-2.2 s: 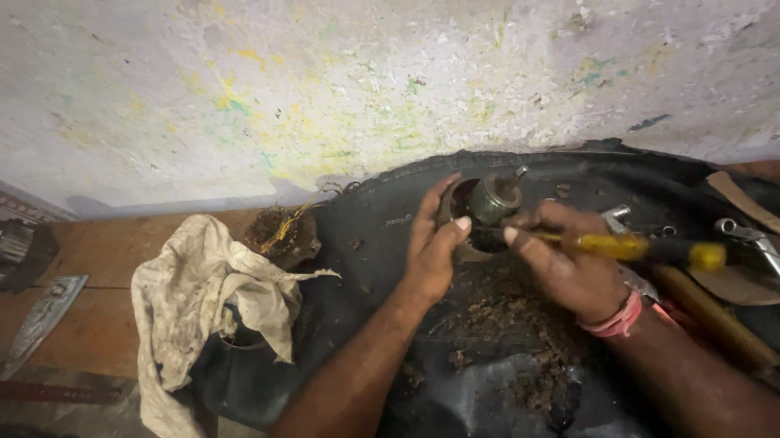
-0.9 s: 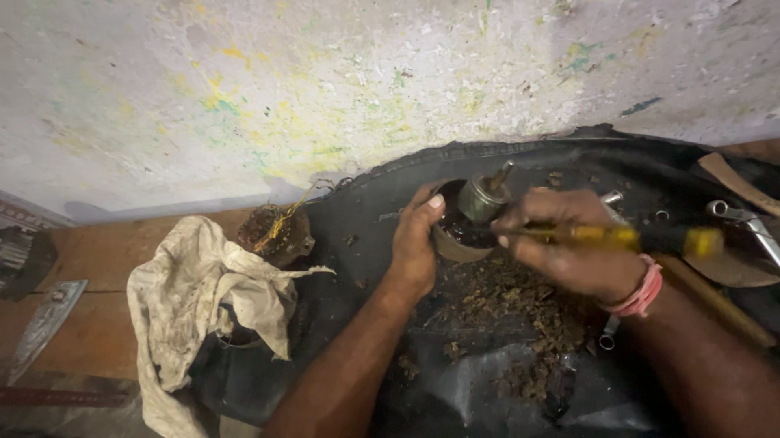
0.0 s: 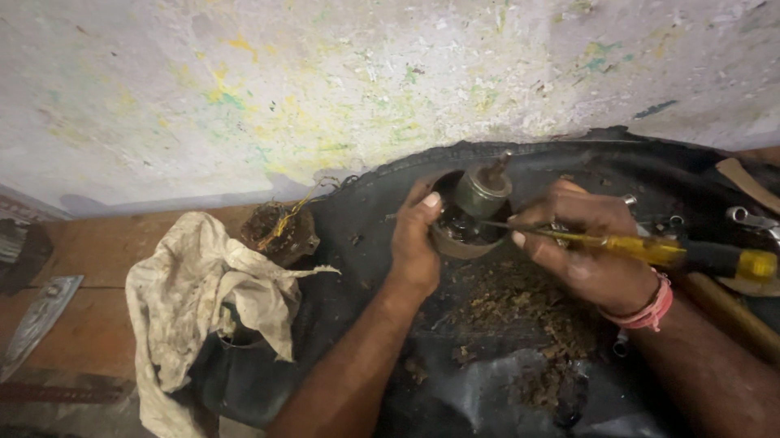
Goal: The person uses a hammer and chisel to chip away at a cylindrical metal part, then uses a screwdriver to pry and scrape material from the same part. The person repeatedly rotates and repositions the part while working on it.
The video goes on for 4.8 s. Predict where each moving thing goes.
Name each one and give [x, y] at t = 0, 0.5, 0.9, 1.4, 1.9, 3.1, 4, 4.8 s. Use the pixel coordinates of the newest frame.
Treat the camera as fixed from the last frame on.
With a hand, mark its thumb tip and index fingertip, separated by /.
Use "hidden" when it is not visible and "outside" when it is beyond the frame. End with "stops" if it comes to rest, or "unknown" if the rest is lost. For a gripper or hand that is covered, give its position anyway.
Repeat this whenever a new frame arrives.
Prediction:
cylindrical metal motor housing with rotor shaft: [472, 212] [475, 215] [470, 212] [473, 213] [475, 213] [482, 218] [497, 227] [502, 208]
yellow and black screwdriver: [634, 247] [559, 293] [606, 250] [566, 301] [584, 274] [649, 268] hidden hidden
left hand: [433, 199]/[454, 178] [447, 202]/[458, 182] [435, 202]/[454, 180] [437, 196]/[456, 181] [444, 200]/[459, 180] [461, 209]/[461, 182] [511, 250]/[468, 169] [526, 257]/[495, 176]
right hand: [520, 245]/[521, 237] [509, 261]/[504, 250] [504, 246]/[503, 235] [506, 251]/[495, 245] [502, 231]/[504, 232] [535, 225]/[546, 238] [502, 261]/[510, 206] [536, 246]/[542, 185]

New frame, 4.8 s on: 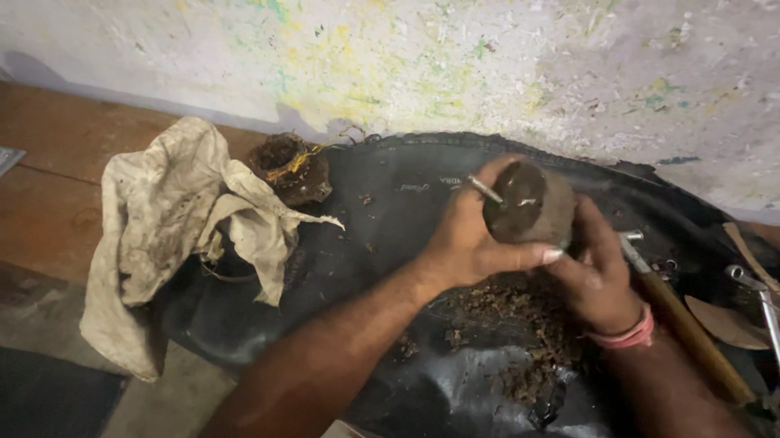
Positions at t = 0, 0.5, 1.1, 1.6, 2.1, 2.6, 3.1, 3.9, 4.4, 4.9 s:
cylindrical metal motor housing with rotor shaft: [529, 208] [534, 218] [542, 226] [549, 227] [527, 211] [544, 242] [526, 214] [519, 223] [495, 198] [506, 213]
left hand: [549, 259]/[533, 175] [552, 279]/[532, 177] [567, 288]/[528, 174] [565, 287]/[533, 170] [559, 245]/[530, 187] [551, 300]/[551, 191] [556, 251]/[543, 195] [525, 234]/[532, 194] [503, 196]/[504, 171] [521, 265]/[516, 152]
right hand: [547, 253]/[568, 197] [541, 266]/[541, 193] [519, 248]/[526, 211] [523, 257]/[533, 203] [508, 244]/[516, 207] [524, 306]/[508, 244] [506, 259]/[509, 216] [507, 272]/[514, 228] [528, 242]/[545, 210] outside

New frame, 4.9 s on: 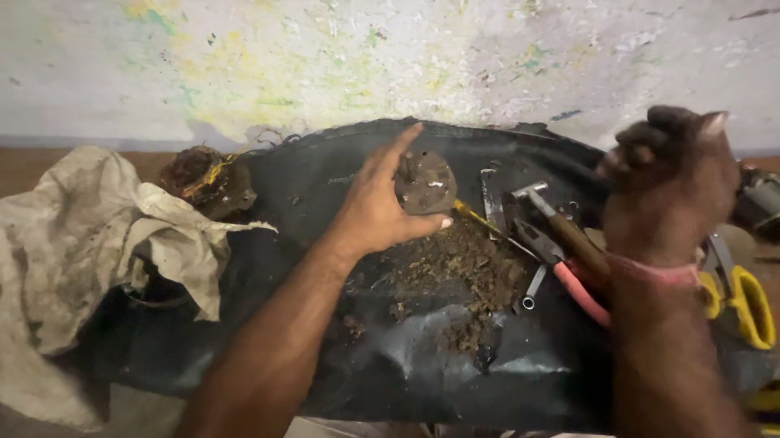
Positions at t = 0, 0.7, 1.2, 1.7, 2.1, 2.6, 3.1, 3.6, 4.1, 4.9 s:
cylindrical metal motor housing with rotor shaft: [425, 184] [470, 242] [457, 228] [463, 232] [462, 236] [424, 214] [414, 201] [414, 196] [412, 197] [408, 191]
flat metal scraper blade: hidden hidden hidden hidden hidden [534, 165] [462, 187] [437, 190] [423, 204] [411, 181]
left hand: [446, 227]/[421, 125] [465, 279]/[490, 198] [413, 219]/[402, 186] [460, 209]/[463, 192] [468, 246]/[469, 197] [433, 188]/[412, 186] [437, 250]/[413, 152] [426, 239]/[402, 151] [432, 235]/[405, 155] [427, 233]/[401, 151]
right hand: [715, 123]/[652, 127] [510, 259]/[524, 244] [515, 245]/[530, 242] [515, 205]/[528, 190] [482, 186]/[497, 171] [546, 166]/[560, 166] [483, 198]/[497, 191] [446, 206]/[454, 199] [439, 245]/[434, 211] [431, 240]/[417, 188]

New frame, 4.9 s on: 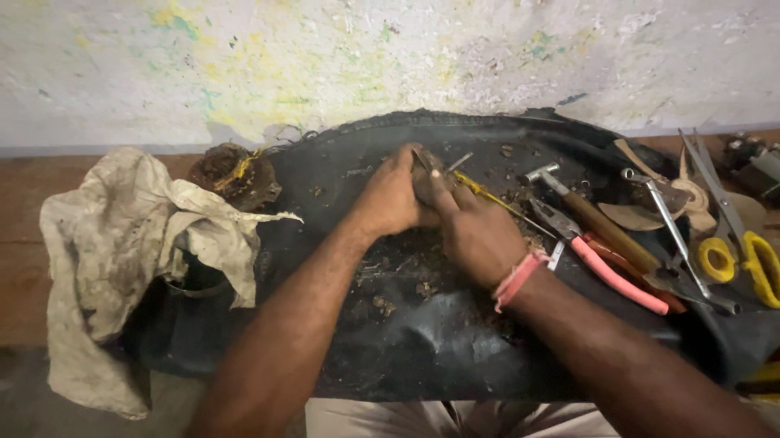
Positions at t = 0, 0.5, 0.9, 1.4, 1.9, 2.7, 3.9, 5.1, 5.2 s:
flat metal scraper blade: [429, 169] [432, 172] [431, 171] [451, 192] [490, 144] [484, 178] [460, 197] [451, 198] [449, 197]
right hand: [451, 226]/[435, 175] [465, 232]/[446, 184] [460, 233]/[444, 182] [488, 240]/[468, 192] [502, 182]/[508, 152] [490, 183]/[488, 188] [474, 218]/[460, 193] [464, 215]/[454, 196] [462, 212]/[453, 196]

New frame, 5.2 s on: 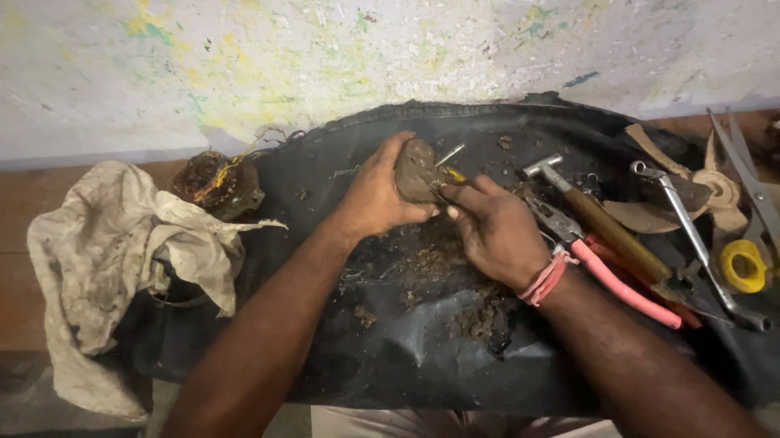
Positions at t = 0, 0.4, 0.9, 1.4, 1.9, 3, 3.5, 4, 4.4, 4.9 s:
cylindrical metal motor housing with rotor shaft: [417, 172] [418, 174] [417, 174] [415, 173] [418, 169] [435, 167] stops
flat metal scraper blade: [441, 196] [440, 200] [434, 183] [483, 148] [498, 148] [448, 125] [448, 123] [449, 134] [454, 140] [451, 148]
left hand: [435, 220]/[415, 135] [432, 215]/[412, 132] [434, 216]/[410, 132] [437, 198]/[410, 122] [450, 197]/[396, 162] [432, 144]/[415, 127] [457, 205]/[428, 146] [451, 208]/[427, 160] [447, 209]/[427, 162] [444, 204]/[424, 155]
right hand: [455, 211]/[445, 194] [456, 214]/[445, 193] [450, 202]/[443, 182] [492, 169]/[489, 143] [497, 162]/[505, 147] [458, 129]/[460, 115] [460, 130]/[459, 109] [461, 141]/[458, 124] [466, 153]/[465, 135] [461, 163]/[462, 143]

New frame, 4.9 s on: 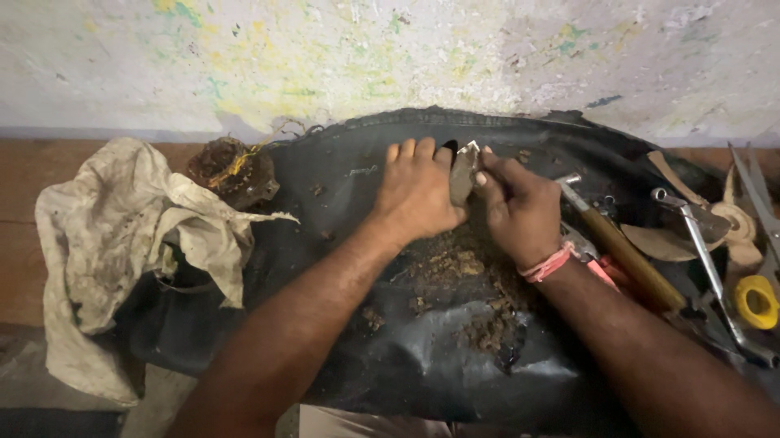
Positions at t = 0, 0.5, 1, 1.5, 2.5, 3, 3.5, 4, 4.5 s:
cylindrical metal motor housing with rotor shaft: [457, 175] [459, 176] [463, 186] [470, 187] [447, 166] [455, 177] [461, 198] [461, 190] [460, 186]
flat metal scraper blade: [473, 158] [500, 146] [476, 142] [484, 154] [455, 187] [521, 146] [482, 155] [470, 155] [475, 161]
left hand: [457, 213]/[442, 162] [460, 213]/[448, 153] [462, 220]/[458, 165] [464, 222]/[458, 174] [462, 208]/[448, 167] [466, 223]/[452, 152] [462, 234]/[457, 171] [462, 228]/[450, 175] [458, 218]/[444, 173]
right hand: [482, 174]/[484, 154] [512, 157]/[517, 130] [491, 147]/[488, 130] [499, 167]/[495, 149] [490, 186]/[480, 167] [527, 162]/[535, 151] [488, 167]/[490, 149] [483, 161]/[479, 155] [491, 177]/[489, 159]

